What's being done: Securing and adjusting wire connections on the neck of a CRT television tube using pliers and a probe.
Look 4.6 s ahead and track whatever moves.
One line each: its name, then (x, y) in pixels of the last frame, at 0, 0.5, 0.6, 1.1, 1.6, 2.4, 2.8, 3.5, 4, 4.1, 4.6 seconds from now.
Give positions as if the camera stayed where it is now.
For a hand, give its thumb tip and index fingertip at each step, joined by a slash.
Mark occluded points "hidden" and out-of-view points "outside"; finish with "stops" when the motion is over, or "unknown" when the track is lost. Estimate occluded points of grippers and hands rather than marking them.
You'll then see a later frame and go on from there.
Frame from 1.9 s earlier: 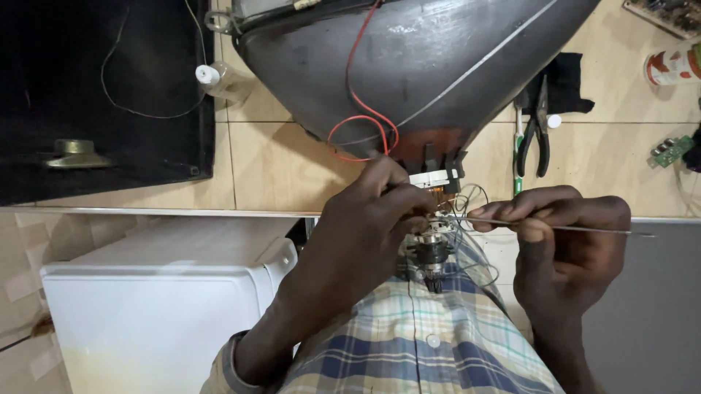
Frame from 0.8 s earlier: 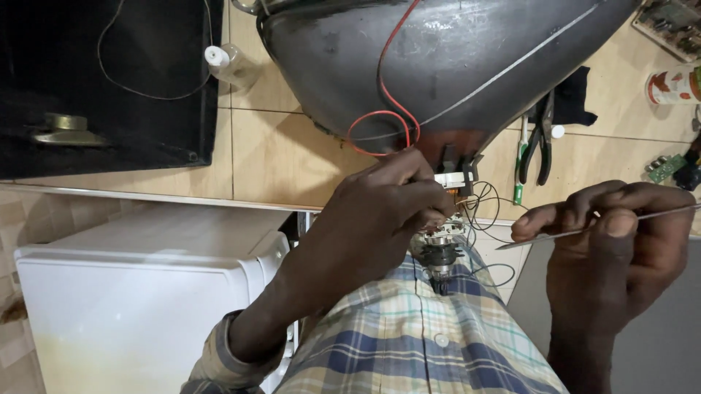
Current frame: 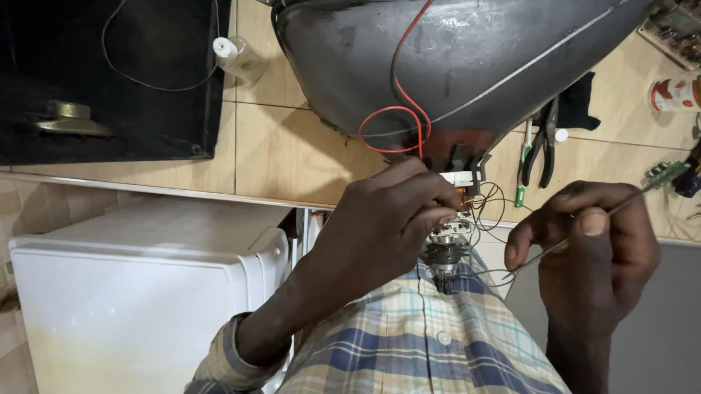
long metal needle probe: (592, 223) (579, 232) (577, 234) (566, 241) (539, 267) (543, 264) (542, 266) (539, 277) (548, 247) (550, 251) (555, 245)
left hand: (443, 208)/(452, 211) (413, 241)/(447, 237) (406, 244)/(453, 236) (423, 231)/(433, 205) (423, 233)/(431, 200) (424, 234)/(441, 203) (429, 236)/(443, 197) (429, 236)/(444, 212) (431, 232)/(448, 193) stops
right hand: (587, 214)/(554, 209) (487, 228)/(483, 215) (474, 231)/(477, 216) (597, 217)/(568, 236) (498, 257)/(499, 248) (497, 240)/(490, 234) (493, 238)/(484, 236) (488, 254)/(478, 247) (491, 220)/(482, 221) (498, 218)/(480, 230) (495, 214)/(478, 226)

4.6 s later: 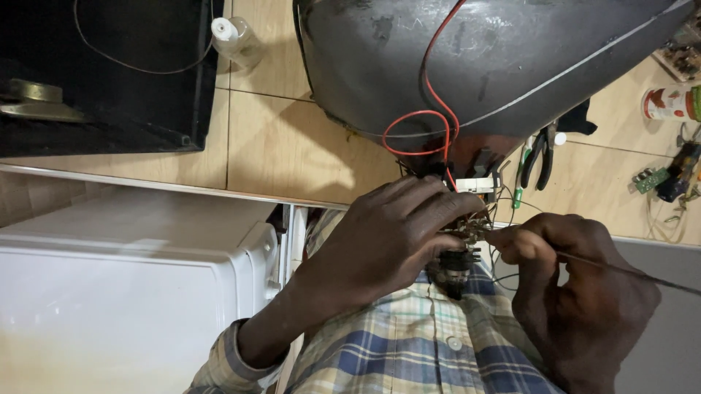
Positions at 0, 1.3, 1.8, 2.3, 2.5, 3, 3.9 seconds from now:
long metal needle probe: (597, 263) (579, 288) (588, 296) (576, 225) (587, 232) (608, 245) (589, 237)
thin dark wires with small connector: (501, 216) (501, 216) (501, 216) (511, 214) (516, 217) (533, 222) (533, 217)
left hand: (457, 246)/(480, 206) (463, 235)/(485, 214) (461, 232)/(488, 216) (481, 226)/(493, 214) (492, 223)/(502, 213) (547, 251)/(536, 246) (496, 220)/(489, 213)
right hand: (535, 228)/(509, 238) (524, 249)/(505, 236) (545, 262)/(524, 264) (518, 234)/(524, 219) (518, 238)/(528, 233) (530, 255)/(549, 252) (533, 253)/(532, 256)

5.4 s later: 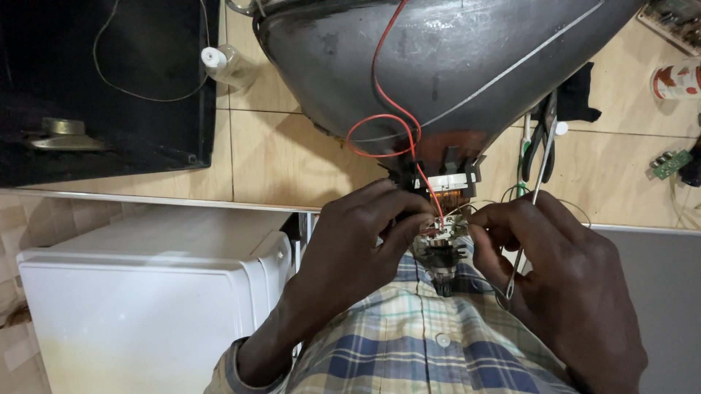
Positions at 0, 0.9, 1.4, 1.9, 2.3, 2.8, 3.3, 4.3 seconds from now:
long metal needle probe: (531, 210) (527, 209) (525, 204) (528, 207) (507, 213) (500, 211) (495, 217) (480, 222)
thin dark wires with small connector: (498, 204) (495, 204) (490, 200) (491, 200) (495, 202) (492, 203) (516, 195) (508, 191)
left hand: (429, 216)/(430, 218) (428, 215)/(428, 220) (425, 216)/(428, 221) (418, 218)/(432, 214) (422, 217)/(430, 215) (425, 219)/(431, 215) (422, 219)/(429, 212) (410, 213)/(428, 209)
right hand: (482, 236)/(480, 229) (487, 241)/(475, 241) (474, 232)/(472, 234) (474, 232)/(473, 232) (462, 236)/(473, 239) (466, 238)/(462, 234) (495, 264)/(488, 257) (472, 250)/(487, 259)

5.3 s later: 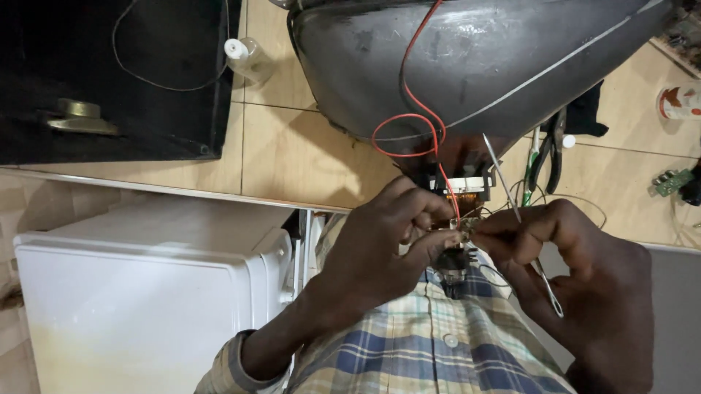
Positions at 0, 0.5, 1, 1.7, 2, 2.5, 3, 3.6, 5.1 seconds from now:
long metal needle probe: (521, 225) (503, 222) (510, 220) (483, 240) (489, 243) (497, 237) (504, 219) hidden (584, 226)
thin dark wires with small connector: (519, 201) (525, 192) (538, 203) (549, 196) (544, 195) (535, 196) (523, 196) (527, 218) (552, 212)
left hand: (455, 235)/(447, 220) (466, 225)/(440, 233) (467, 223)/(443, 235) (467, 223)/(446, 233) (470, 227)/(443, 234) (461, 219)/(445, 235) (456, 221)/(447, 231) (462, 224)/(460, 222) (498, 222)/(494, 216)
right hand: (488, 251)/(518, 265) (514, 248)/(509, 259) (504, 256)/(515, 269) (517, 257)/(514, 264) (529, 253)/(520, 265) (488, 234)/(537, 249) (499, 240)/(523, 222) outside/(687, 230) (527, 220)/(528, 220)

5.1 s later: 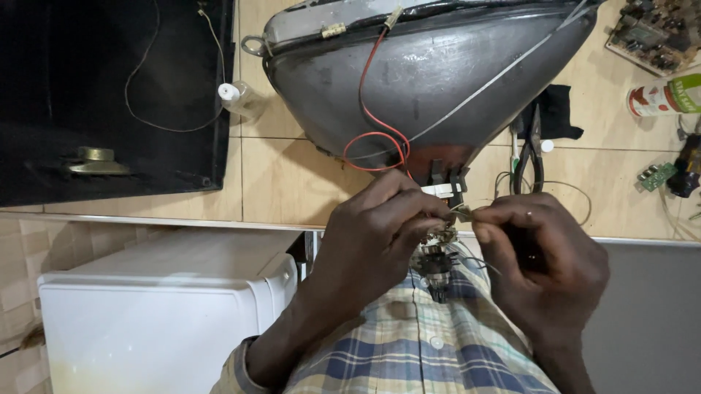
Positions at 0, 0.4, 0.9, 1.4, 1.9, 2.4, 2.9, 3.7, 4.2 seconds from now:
long metal needle probe: (529, 217) (557, 198) hidden hidden hidden hidden hidden hidden hidden
left hand: (440, 217)/(446, 215) (456, 211)/(456, 208) (437, 220)/(443, 226) (440, 227)/(440, 220) (440, 229)/(444, 232) (439, 231)/(440, 234) (435, 231)/(440, 230) (441, 220)/(439, 225) (430, 226)/(426, 227)
right hand: (480, 217)/(481, 216) (509, 204)/(508, 205) (483, 240)/(488, 249) (476, 240)/(473, 242) (453, 242)/(456, 242) (457, 214)/(476, 225) (448, 206)/(469, 226) (462, 219)/(474, 226) (464, 217)/(477, 226)

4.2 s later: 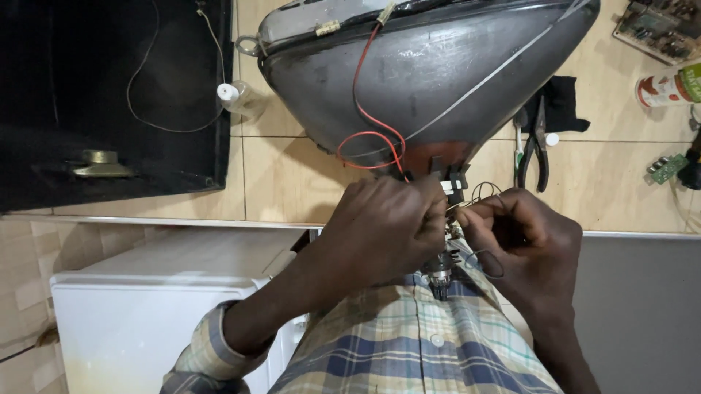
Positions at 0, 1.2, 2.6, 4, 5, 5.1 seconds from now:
long metal needle probe: hidden hidden hidden (613, 223) (531, 234) (530, 235)
thin dark wires with small connector: (480, 201) (480, 218) (469, 217) (467, 226) stops
left hand: (427, 221)/(423, 222) (420, 227)/(423, 221) (434, 231)/(428, 230) (432, 240)/(433, 226) stops
right hand: (462, 212)/(476, 221) (446, 254)/(460, 271) (422, 271)/(433, 259) (573, 224)/(541, 245) (491, 221)/(525, 230) (479, 218)/(501, 243)

